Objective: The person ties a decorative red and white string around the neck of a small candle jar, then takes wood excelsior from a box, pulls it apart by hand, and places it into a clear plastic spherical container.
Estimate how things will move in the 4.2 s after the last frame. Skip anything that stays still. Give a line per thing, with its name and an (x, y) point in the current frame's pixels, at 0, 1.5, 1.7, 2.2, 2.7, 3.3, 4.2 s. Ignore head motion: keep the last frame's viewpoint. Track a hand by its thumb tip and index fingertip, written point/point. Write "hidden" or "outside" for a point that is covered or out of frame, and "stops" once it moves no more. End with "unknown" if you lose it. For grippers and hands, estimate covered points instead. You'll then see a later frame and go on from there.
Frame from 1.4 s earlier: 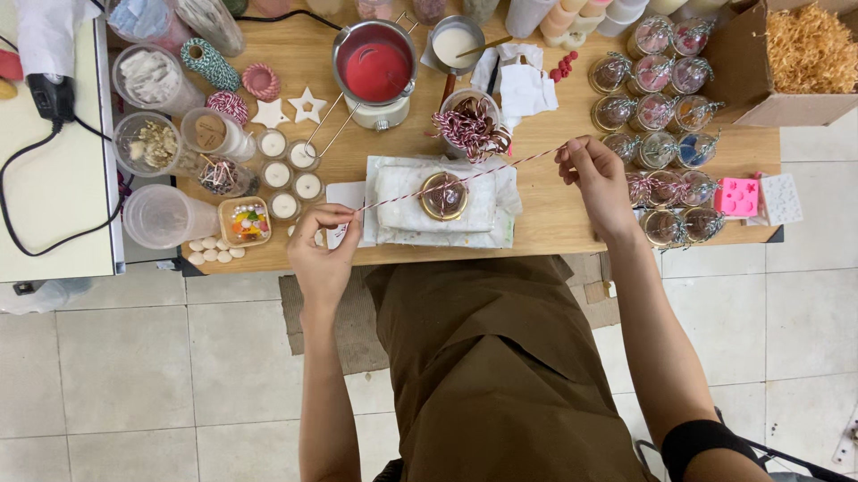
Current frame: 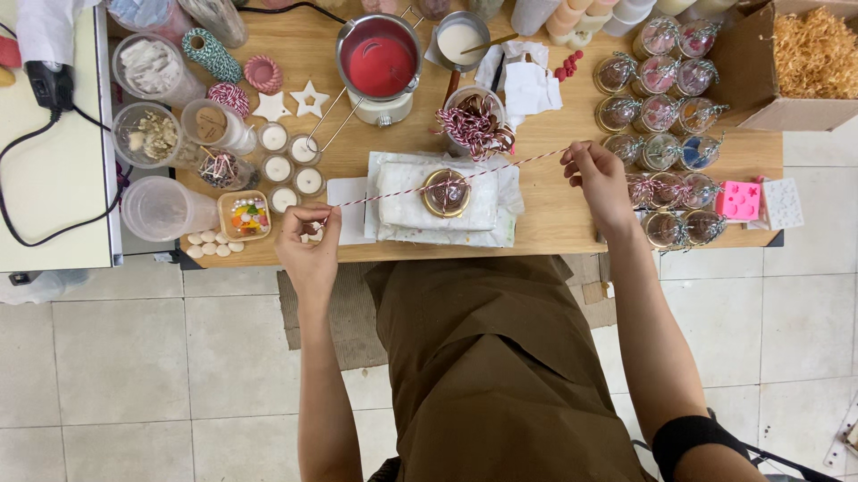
red and white twisted string: (453, 179) (450, 195) stops
left hand: (337, 210)/(327, 217) (454, 209)/(447, 181) (456, 207)/(446, 179) (463, 205)/(451, 178) (453, 220)/(439, 178) stops
right hand: (576, 145)/(565, 162) (466, 215)/(463, 181) (464, 213)/(463, 181) (465, 212)/(464, 186) (465, 227)/(477, 174) (467, 224)/(466, 184) (458, 230)/(463, 177)

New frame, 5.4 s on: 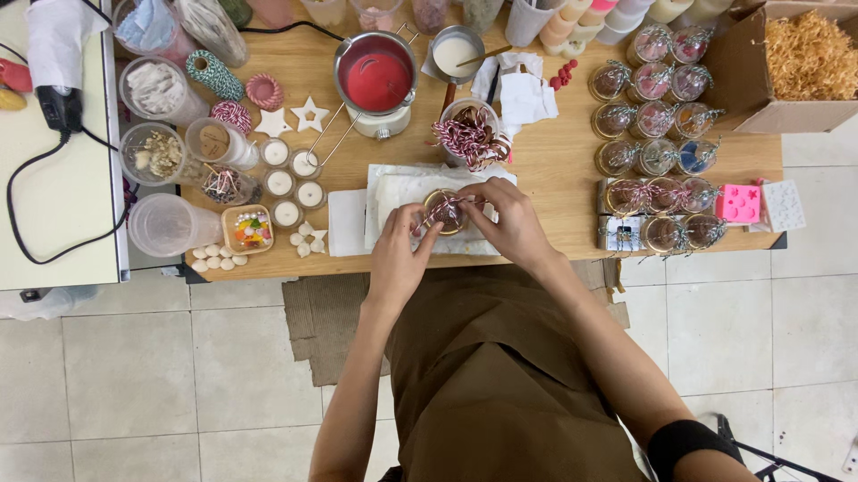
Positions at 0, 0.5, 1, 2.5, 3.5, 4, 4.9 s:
left hand: (440, 225)/(422, 209) (422, 223)/(419, 226) (424, 225)/(421, 227) (450, 199)/(449, 188) (447, 210)/(451, 203) (445, 202)/(448, 195) (448, 209)/(443, 204)
right hand: (466, 206)/(462, 192) (467, 202)/(467, 196) (468, 200)/(477, 197) (464, 193)/(457, 186) (461, 196)/(443, 186) (460, 195)/(459, 195) (465, 206)/(455, 177)

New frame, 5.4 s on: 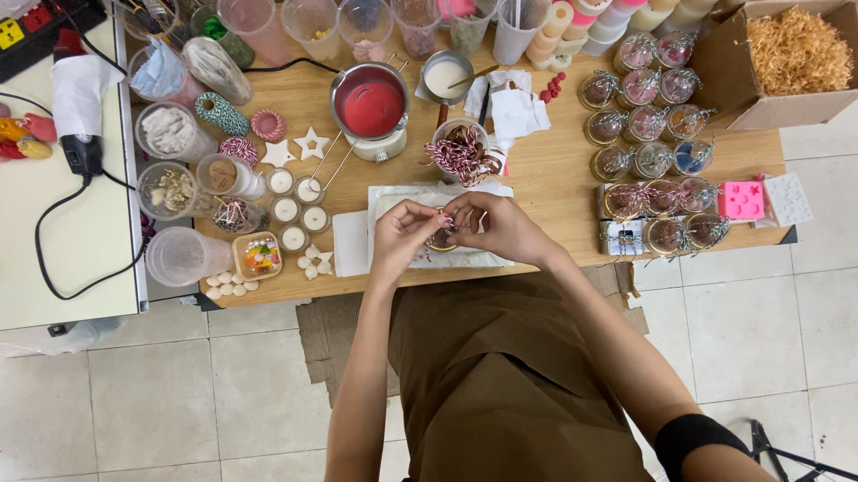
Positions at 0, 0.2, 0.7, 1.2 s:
right hand: (455, 236)/(448, 214) (456, 224)/(451, 213) (457, 202)/(451, 191) (454, 212)/(452, 205)

